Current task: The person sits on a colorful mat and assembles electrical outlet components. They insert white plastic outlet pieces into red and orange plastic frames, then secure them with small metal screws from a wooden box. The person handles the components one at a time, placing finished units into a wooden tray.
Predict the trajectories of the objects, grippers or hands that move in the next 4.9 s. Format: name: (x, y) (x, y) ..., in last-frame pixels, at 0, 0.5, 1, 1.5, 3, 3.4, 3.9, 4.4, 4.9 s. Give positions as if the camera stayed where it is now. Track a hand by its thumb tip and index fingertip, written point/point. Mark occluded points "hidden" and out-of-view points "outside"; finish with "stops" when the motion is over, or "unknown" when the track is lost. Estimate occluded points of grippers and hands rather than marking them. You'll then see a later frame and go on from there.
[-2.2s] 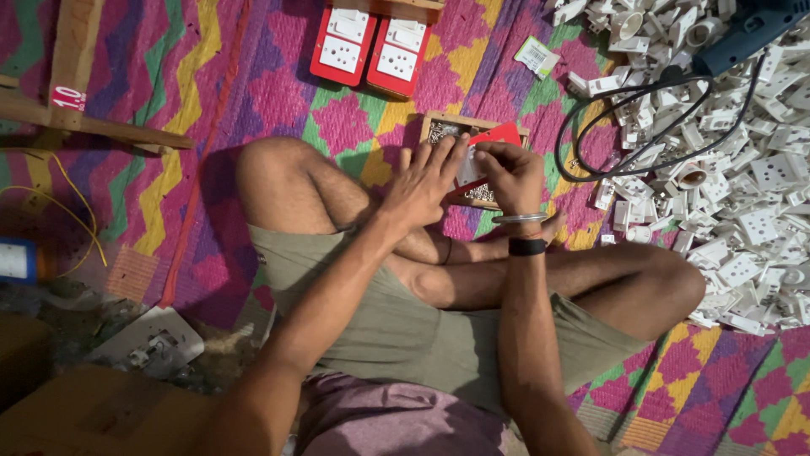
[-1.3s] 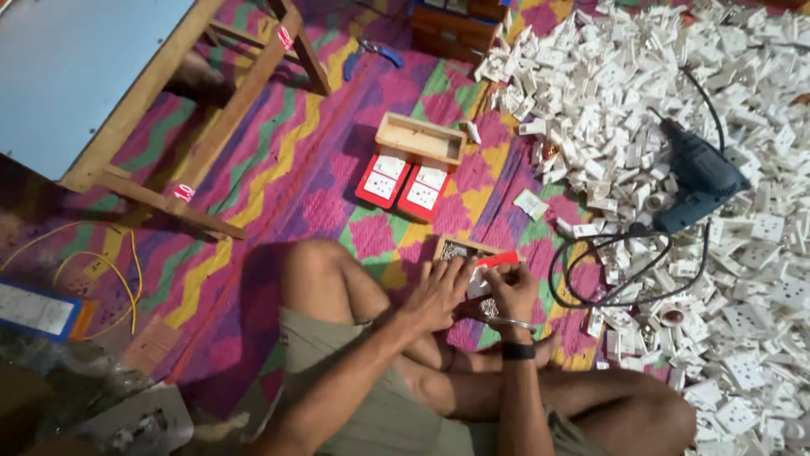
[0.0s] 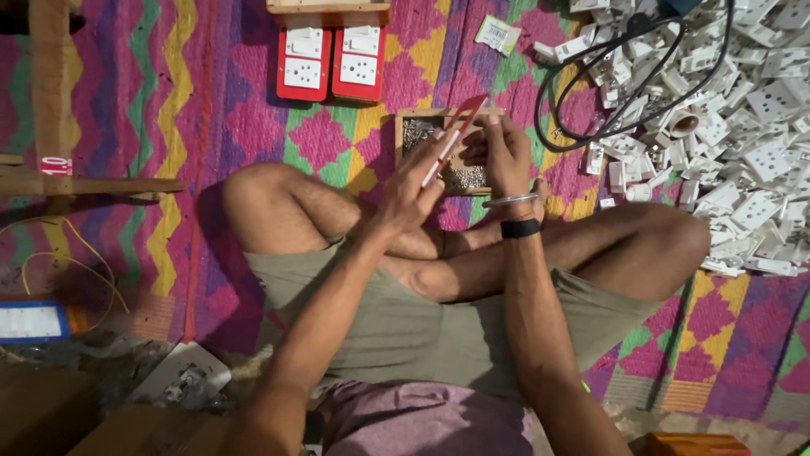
red plastic switch frame: (453, 139) (418, 122) (433, 129) (435, 130) stops
left hand: (438, 182)/(446, 131) (391, 148)/(421, 138) (400, 150)/(433, 143) (404, 153)/(432, 146) (407, 153)/(428, 150) stops
right hand: (492, 122)/(477, 127) (468, 156)/(469, 158) (460, 137)/(456, 140) (458, 134)/(452, 138) (453, 139)/(457, 134) (450, 138)/(457, 136) (457, 140)/(459, 135) (455, 140)/(459, 134) (455, 135)/(462, 141)

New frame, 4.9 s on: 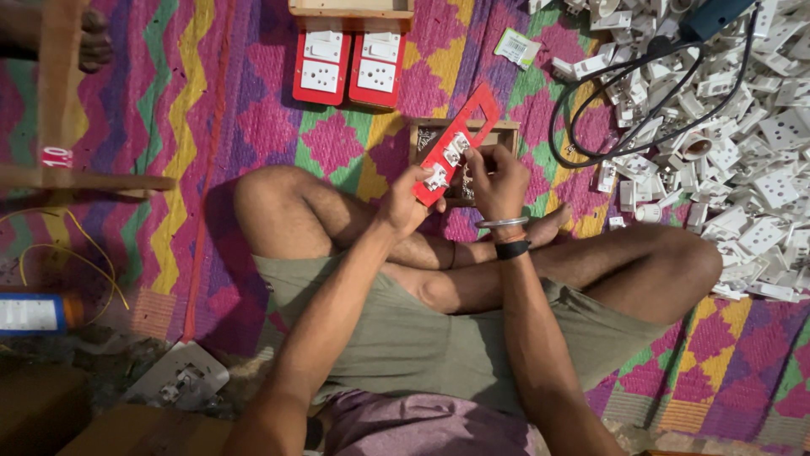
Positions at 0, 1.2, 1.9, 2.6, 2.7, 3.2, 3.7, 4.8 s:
red plastic switch frame: (456, 146) (453, 146) (451, 141) (452, 142) (454, 144) (451, 143) (452, 143) (445, 132)
left hand: (426, 167)/(447, 161) (422, 166)/(446, 160) (415, 163)/(445, 155) (419, 166)/(447, 158) (421, 166)/(447, 159) (414, 160)/(446, 154) (422, 163)/(445, 158) (409, 147)/(438, 140)
right hand: (470, 149)/(476, 155) (468, 151)/(476, 155) (469, 151)/(473, 144) (470, 154)/(475, 148) (469, 153)/(474, 149) (481, 143)/(485, 162) (470, 145)/(478, 152) (493, 154)/(475, 138)

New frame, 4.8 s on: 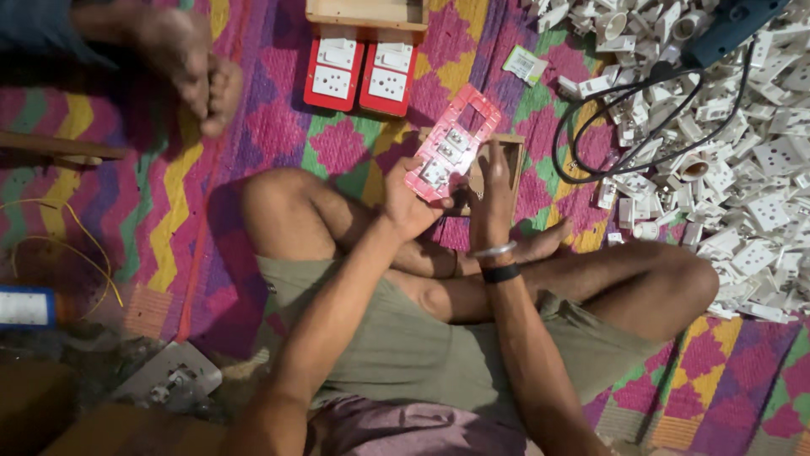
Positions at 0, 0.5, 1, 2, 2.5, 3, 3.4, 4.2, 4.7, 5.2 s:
red plastic switch frame: (453, 144) (454, 144) (434, 135) (444, 147) (474, 167) (475, 170) (472, 164) (479, 175) (456, 153) (457, 151)
left hand: (418, 158)/(446, 151) (417, 156)/(448, 152) (401, 147)/(429, 143) (424, 152)/(447, 150) (451, 171)/(469, 166) (455, 180)/(469, 153) (457, 184)/(470, 156) (459, 188)/(476, 163) (434, 166)/(443, 146) (435, 164)/(429, 132)
right hand: (499, 169)/(481, 151) (500, 168)/(476, 151) (477, 178)/(475, 168) (486, 161)/(489, 154) (492, 153)/(489, 150) (489, 156)/(490, 155) (488, 156)/(494, 157) (496, 162)/(515, 160) (504, 174)/(503, 168) (483, 181)/(486, 180)

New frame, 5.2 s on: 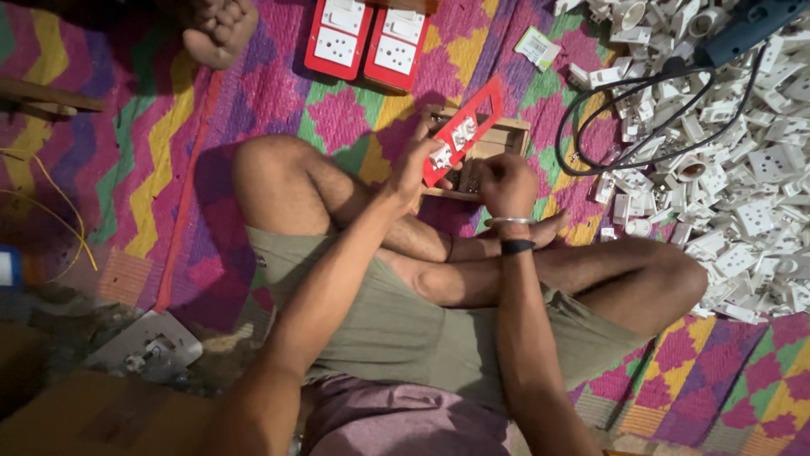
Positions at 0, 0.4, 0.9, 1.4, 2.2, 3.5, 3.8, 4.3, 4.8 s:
red plastic switch frame: (462, 130) (475, 140) (477, 140) (474, 134) (479, 146) (455, 120) (457, 125) (468, 129) (469, 129)
left hand: (439, 142)/(434, 107) (453, 156)/(460, 140) (456, 157)/(464, 142) (454, 155)/(461, 138) (462, 163)/(467, 145) (430, 130)/(435, 112) (434, 134)/(441, 117) (442, 138)/(442, 108) (443, 140)/(447, 117)
right hand: (484, 164)/(487, 163) (479, 148)/(481, 143) (480, 150)/(481, 144) (474, 147)/(481, 144) (482, 143)/(501, 145) (473, 178)/(472, 177) (478, 165)/(481, 165) (478, 151)/(475, 155) (476, 147)/(475, 150)

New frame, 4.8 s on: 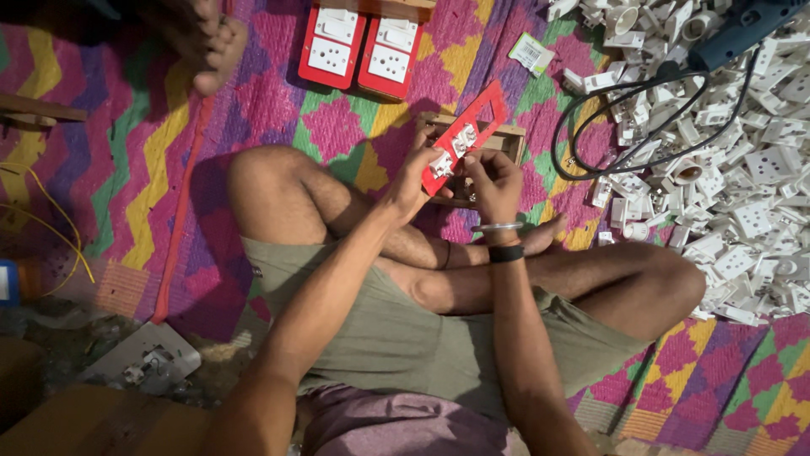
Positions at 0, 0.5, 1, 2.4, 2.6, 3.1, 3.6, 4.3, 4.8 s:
red plastic switch frame: (463, 138) (464, 140) (453, 131) (429, 111) (433, 113) (453, 122) (454, 142) (461, 149) (433, 117)
white socket module: hidden hidden hidden hidden hidden hidden (546, 105) (479, 143) (449, 102)
left hand: (437, 149)/(441, 125) (436, 149)/(449, 140) (419, 135)/(443, 135) (421, 149)/(405, 90) (430, 148)/(416, 87) (444, 151)/(430, 95) (440, 167)/(435, 109) (443, 179)/(449, 124) (429, 148)/(399, 92)
right hand: (470, 155)/(470, 158) (477, 150)/(474, 165) (484, 161)/(472, 152) (676, 38)/(692, 24) (737, 39)/(744, 36) (659, 9)/outside (572, 108)/(567, 113) (488, 179)/(484, 156) (464, 162)/(475, 152)

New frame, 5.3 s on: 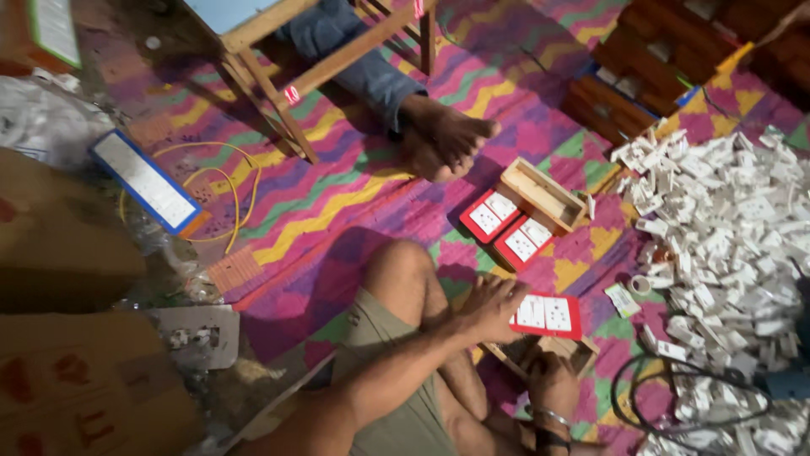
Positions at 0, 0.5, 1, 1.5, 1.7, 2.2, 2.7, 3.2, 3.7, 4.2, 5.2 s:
red plastic switch frame: (539, 314) (538, 320) (544, 326) (538, 300) (538, 305) (541, 311) (538, 309) (542, 324) (546, 329) (538, 300) (551, 349)
white socket module: (557, 314) (555, 322) (562, 330) (555, 300) (555, 303) (558, 312) (554, 309) (560, 327) (568, 329) (554, 299) (565, 355)
left hand: (522, 333)/(526, 284) (517, 332)/(527, 293) (522, 334)/(538, 293) (519, 316)/(527, 266) (517, 316)/(526, 273) (517, 320)/(531, 279) (513, 321)/(528, 278) (519, 332)/(537, 291) (527, 335)/(542, 294) (516, 317)/(524, 270) (516, 350)/(543, 317)
right hand: (539, 360)/(541, 358) (559, 355)/(560, 355) (570, 372)/(570, 371) (501, 347)/(513, 338) (514, 342)/(519, 340) (507, 346)/(510, 336) (529, 343)/(531, 339) (560, 351)/(561, 346) (562, 347)/(584, 353) (511, 340)/(514, 340) (576, 351)/(578, 350)

